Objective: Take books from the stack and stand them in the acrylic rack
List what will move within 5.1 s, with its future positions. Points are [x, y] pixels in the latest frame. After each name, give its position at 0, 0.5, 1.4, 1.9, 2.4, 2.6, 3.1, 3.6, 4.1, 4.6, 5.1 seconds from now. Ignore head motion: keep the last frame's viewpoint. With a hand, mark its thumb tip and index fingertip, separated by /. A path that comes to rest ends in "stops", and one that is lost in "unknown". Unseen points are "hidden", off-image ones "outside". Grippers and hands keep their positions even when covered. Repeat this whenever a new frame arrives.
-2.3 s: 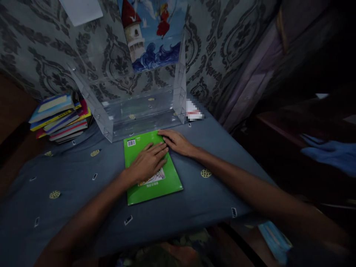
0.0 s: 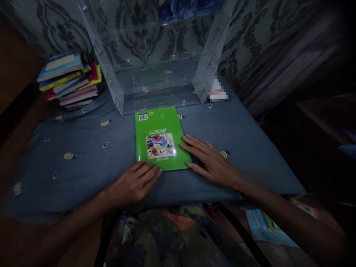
green illustrated book: [160, 138] [160, 138] [160, 138] [162, 142] [158, 149] [162, 146] [161, 145] [162, 145] [160, 145] [155, 143] [154, 144]
left hand: [153, 181]/[161, 174] [137, 182]/[146, 174] [136, 181]/[146, 173] [141, 172]/[144, 163] [146, 145]/[133, 145] [182, 154]/[173, 141] [190, 153]/[186, 141] [189, 149]/[185, 148] [185, 153]/[185, 148] [185, 141]/[179, 139] [183, 136]/[174, 128]
right hand: [187, 163]/[178, 145] [175, 171]/[161, 159] [147, 125]/[140, 116] [174, 118]/[170, 114] [193, 124]/[198, 137] [192, 123]/[191, 133] [202, 123]/[194, 130] [206, 123]/[195, 130] [199, 126]/[198, 137] [200, 125]/[192, 130] [197, 131]/[191, 124]

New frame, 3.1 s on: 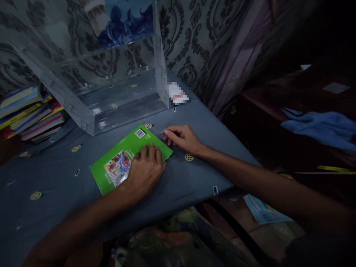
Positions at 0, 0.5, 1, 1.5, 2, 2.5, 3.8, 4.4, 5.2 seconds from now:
green illustrated book: [130, 160] [129, 160] [129, 161] [123, 159] [124, 160] [129, 158] [131, 149] [129, 150] [129, 150]
left hand: [161, 160]/[157, 149] [158, 157]/[156, 156] [158, 161]/[157, 156] [154, 150]/[150, 149] [152, 146]/[144, 139] [130, 142]/[123, 131] [147, 152]/[152, 147] [156, 174]/[158, 163] [158, 176]/[158, 160]
right hand: [161, 131]/[160, 138] [162, 131]/[159, 138] [160, 134]/[164, 144] [161, 132]/[159, 138] [160, 139]/[157, 132] [144, 139]/[141, 128] [145, 129]/[138, 122] [146, 141]/[138, 131] [157, 171]/[146, 147]

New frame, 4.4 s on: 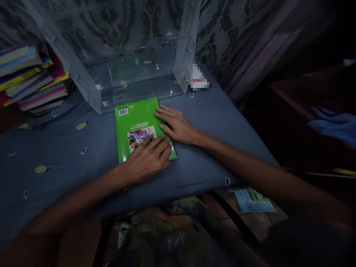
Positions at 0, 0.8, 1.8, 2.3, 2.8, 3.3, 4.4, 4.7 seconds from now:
left hand: [169, 160]/[171, 149] [171, 163]/[171, 146] [151, 152]/[151, 131] [148, 141]/[145, 122] [134, 121]/[133, 109] [133, 121]/[133, 111] [121, 118]/[118, 116] [128, 122]/[122, 117]
right hand: [160, 125]/[151, 114] [170, 158]/[161, 131] [139, 133]/[125, 119] [143, 120]/[140, 107] [149, 132]/[150, 115] [151, 144]/[152, 125] stops

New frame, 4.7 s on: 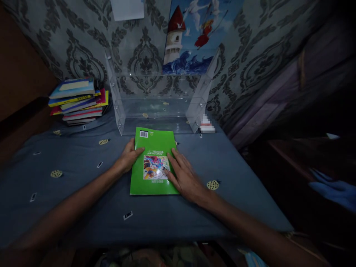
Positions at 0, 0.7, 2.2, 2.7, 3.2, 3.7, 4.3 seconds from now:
green illustrated book: [156, 160] [157, 162] [173, 154] [166, 161] stops
left hand: [147, 147]/[142, 141] [149, 147]/[143, 141] [148, 162]/[156, 153] [145, 168]/[159, 163] [143, 149]/[147, 144] [157, 143]/[162, 138] [168, 141]/[172, 137]
right hand: [164, 171]/[165, 153] [165, 146]/[167, 135] [180, 148]/[177, 139] [177, 152]/[169, 147] [179, 152]/[169, 148] [177, 151]/[169, 145] [177, 139]/[169, 132]

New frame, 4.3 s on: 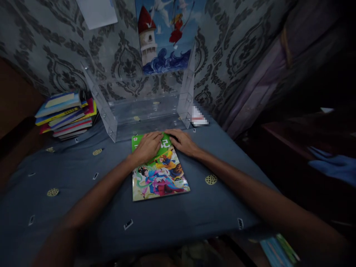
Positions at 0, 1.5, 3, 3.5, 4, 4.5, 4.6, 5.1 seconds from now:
left hand: [161, 142]/[165, 137] [176, 171]/[178, 161] [179, 195]/[189, 190] [172, 205]/[182, 197] [153, 211]/[163, 198] [132, 221]/[140, 207] [133, 221]/[142, 204] [134, 218]/[142, 204]
right hand: [170, 138]/[161, 133] [168, 143]/[162, 135] [183, 174]/[171, 161] [194, 200]/[180, 184] [192, 206]/[179, 187] [134, 242]/[130, 203] [141, 237]/[136, 199] [181, 220]/[173, 196]

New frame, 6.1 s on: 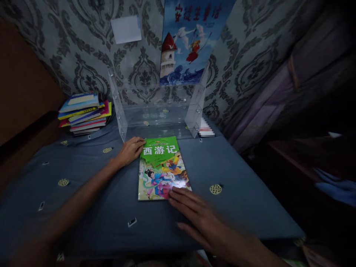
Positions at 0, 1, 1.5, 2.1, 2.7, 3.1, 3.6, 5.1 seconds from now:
left hand: [143, 146]/[148, 144] [143, 148]/[148, 144] [143, 148]/[147, 144] [145, 150]/[147, 144] [157, 161]/[163, 153] [179, 150]/[184, 144] [182, 161]/[189, 153] [193, 201]/[205, 194]
right hand: [178, 221]/[165, 200] [153, 165]/[147, 154] [170, 152]/[167, 142] [172, 171]/[172, 153] [175, 189]/[174, 166] [176, 192]/[174, 166] [173, 192]/[179, 161] [170, 149]/[169, 140]

